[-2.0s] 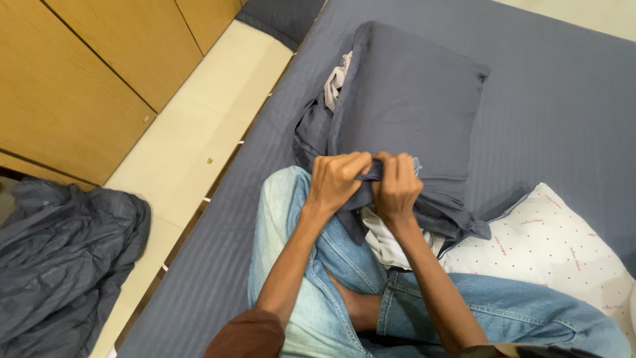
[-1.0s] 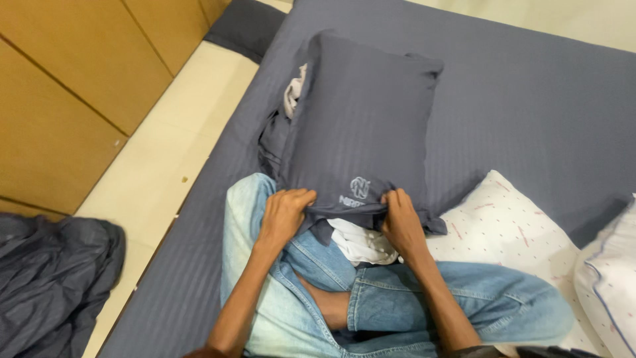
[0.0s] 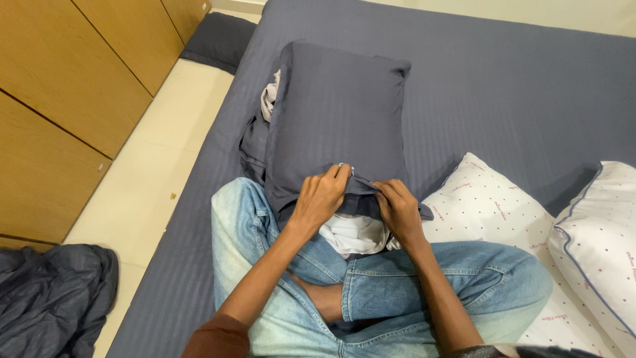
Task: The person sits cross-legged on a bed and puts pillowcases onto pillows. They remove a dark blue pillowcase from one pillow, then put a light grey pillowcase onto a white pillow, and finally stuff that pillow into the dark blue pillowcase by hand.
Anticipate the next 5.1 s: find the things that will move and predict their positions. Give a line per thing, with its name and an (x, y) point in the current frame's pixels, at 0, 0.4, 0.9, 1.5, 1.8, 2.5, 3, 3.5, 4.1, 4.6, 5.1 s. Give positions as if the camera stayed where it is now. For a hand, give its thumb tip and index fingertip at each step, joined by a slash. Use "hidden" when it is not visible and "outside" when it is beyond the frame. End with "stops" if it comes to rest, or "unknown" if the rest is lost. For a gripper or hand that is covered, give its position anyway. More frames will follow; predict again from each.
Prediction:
pillow in dark blue logo pillowcase: (338, 127) (338, 124) (337, 129) (342, 132) (341, 133) (332, 207) (339, 199) (342, 225) (341, 216) (346, 225) (347, 222)
left hand: (340, 180)/(345, 172) (350, 183)/(353, 175) (346, 212)/(355, 200) (298, 221)/(278, 200) (310, 222)/(293, 194) (238, 282)/(243, 269) (255, 278)/(256, 259) (239, 314)/(257, 294) (243, 314)/(262, 290) (265, 353)/(251, 337) (354, 137)/(351, 111)
right hand: (376, 193)/(375, 182) (373, 169)/(370, 162) (408, 179)/(401, 170) (424, 190)/(435, 181) (440, 184)/(441, 174) (471, 285)/(489, 263) (431, 292)/(447, 268) (464, 357)/(464, 332) (435, 340)/(418, 313) outside/(430, 344) (351, 134)/(361, 116)

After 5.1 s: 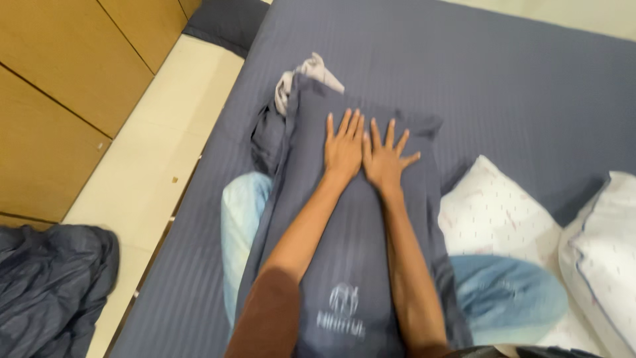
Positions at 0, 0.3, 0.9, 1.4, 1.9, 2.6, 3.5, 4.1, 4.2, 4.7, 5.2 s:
pillow in dark blue logo pillowcase: (356, 224) (348, 225) (348, 211) (352, 212) (347, 213) (363, 233) outside (221, 26) stops
white dotted pillow: (502, 231) (502, 231) (502, 231) (502, 231) (502, 231) (502, 231) (502, 231) (502, 231) (502, 231) (528, 270) (464, 207)
left hand: (365, 137)/(363, 111) (361, 161)/(358, 135) (359, 150)/(353, 126) (355, 146)/(352, 122) (335, 154)/(318, 130) (341, 252)/(296, 204) outside (352, 202)/(346, 187) (355, 207)/(347, 186) (347, 185)/(344, 175) (398, 232)/(386, 177)
right hand: (363, 135)/(373, 116) (361, 161)/(371, 144) (356, 152)/(364, 137) (356, 145)/(364, 130) (360, 154)/(371, 135) (395, 249)/(421, 217) (289, 35)/(293, 8) (431, 216)/(449, 188) (438, 201)/(474, 176) (494, 198)/(505, 207) (500, 115)/(514, 106)

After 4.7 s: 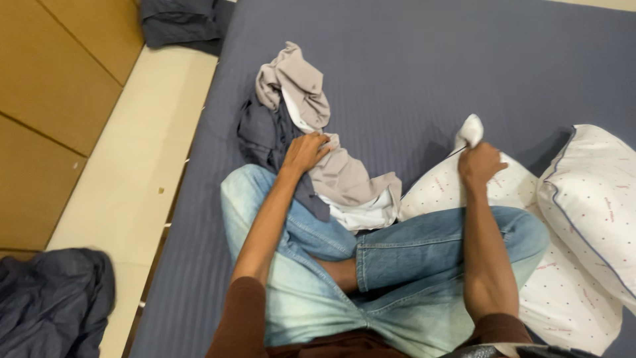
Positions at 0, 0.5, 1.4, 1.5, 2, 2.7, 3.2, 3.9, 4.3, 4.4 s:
white dotted pillow: (502, 204) (437, 135) (345, 128) (341, 128) (343, 130) (374, 105) (348, 132) (346, 137) (350, 131) (349, 132)
left hand: (330, 147)/(326, 139) (381, 176)/(365, 127) (333, 97)/(316, 81) (322, 99)/(306, 83) (302, 94)/(253, 86) (196, 24)/(233, 67) (354, 88)/(358, 75) (310, 83)/(295, 65) (351, 137)/(356, 116) (350, 140)/(349, 119)
right hand: (468, 144)/(477, 151) (460, 48)/(471, 37) (346, 97)/(349, 87) (350, 95)/(355, 86) (426, 117)/(432, 132) (519, 92)/(502, 98) (356, 91)/(358, 75) (427, 123)/(439, 115) (352, 131)/(358, 110) (343, 137)/(349, 115)

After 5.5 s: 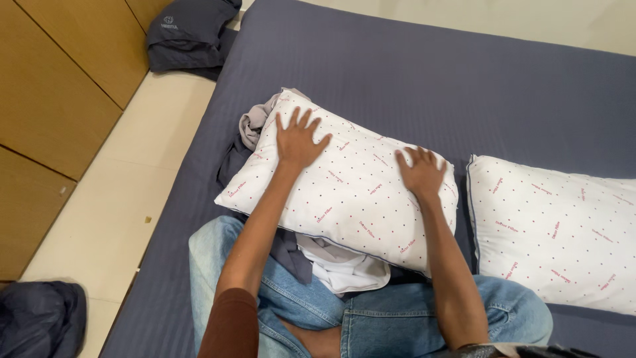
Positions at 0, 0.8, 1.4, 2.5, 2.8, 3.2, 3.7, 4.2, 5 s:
white dotted pillow: (343, 184) (343, 185) (362, 184) (344, 282) stops
light grey pillowcase: (256, 119) (256, 119) (256, 119) (256, 119) (276, 137) (272, 150) (367, 106) (407, 16) (368, 133)
left hand: (330, 135)/(317, 119) (340, 200)/(340, 175) (286, 159)/(259, 149) (328, 172)/(320, 166) (289, 127)/(293, 125) (316, 130)/(313, 115) (309, 51)/(294, 71) outside (399, 193)/(403, 183)
right hand: (397, 154)/(407, 147) (347, 209)/(354, 181) (451, 197)/(461, 200) (336, 171)/(343, 167) (309, 164)/(319, 151) (337, 147)/(344, 142) (478, 59)/(472, 70) (505, 43)/(513, 11) (427, 227)/(419, 223)

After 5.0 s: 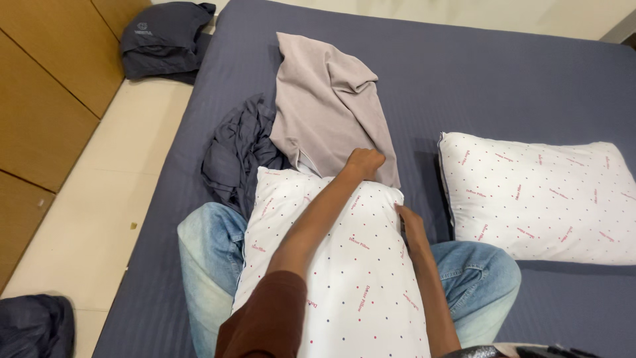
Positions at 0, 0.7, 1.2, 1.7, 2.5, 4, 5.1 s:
white dotted pillow: (330, 273) (320, 275) (328, 265) (321, 267) (339, 255) (342, 239) (339, 235)
light grey pillowcase: (328, 109) (348, 109) (352, 107) (346, 110) (339, 132) (311, 89) (278, 82)
left hand: (372, 176)/(375, 167) (381, 168)/(383, 164) (374, 157)/(377, 152) (364, 191)/(370, 176) (386, 152)/(384, 159) (296, 104)/(300, 90) (301, 133)/(301, 131)
right hand: (398, 204)/(392, 202) (376, 209)/(379, 192) (373, 162)/(395, 151) (382, 179)/(385, 183) (402, 185)/(410, 173) (265, 144)/(269, 125) (315, 130)/(322, 121)

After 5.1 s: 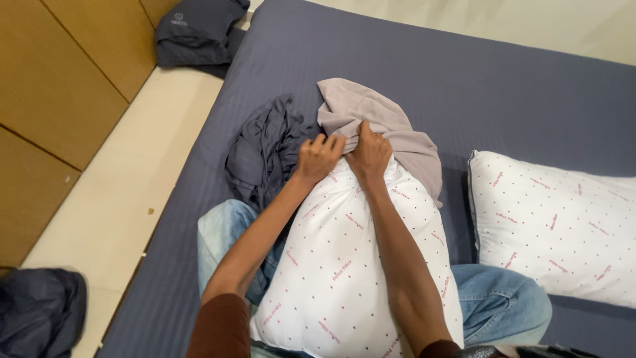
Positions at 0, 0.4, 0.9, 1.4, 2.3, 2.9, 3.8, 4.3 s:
white dotted pillow: (363, 254) (365, 249) (358, 271) (354, 267) (354, 273) (369, 251) (356, 211) (368, 211)
light grey pillowcase: (378, 124) (392, 127) (375, 139) (375, 149) (376, 152) (385, 145) (384, 133) (387, 137)
left hand: (336, 144)/(337, 142) (333, 167)/(331, 148) (312, 179)/(308, 172) (423, 223)/(428, 198) (426, 222)/(416, 203) (423, 173)/(427, 174) (312, 145)/(319, 122) (308, 149)/(306, 138)
right hand: (351, 143)/(360, 135) (381, 143)/(382, 141) (395, 173)/(397, 157) (432, 218)/(437, 216) (430, 207)/(438, 199) (445, 213)/(456, 193) (422, 203)/(403, 182) (309, 156)/(313, 134)

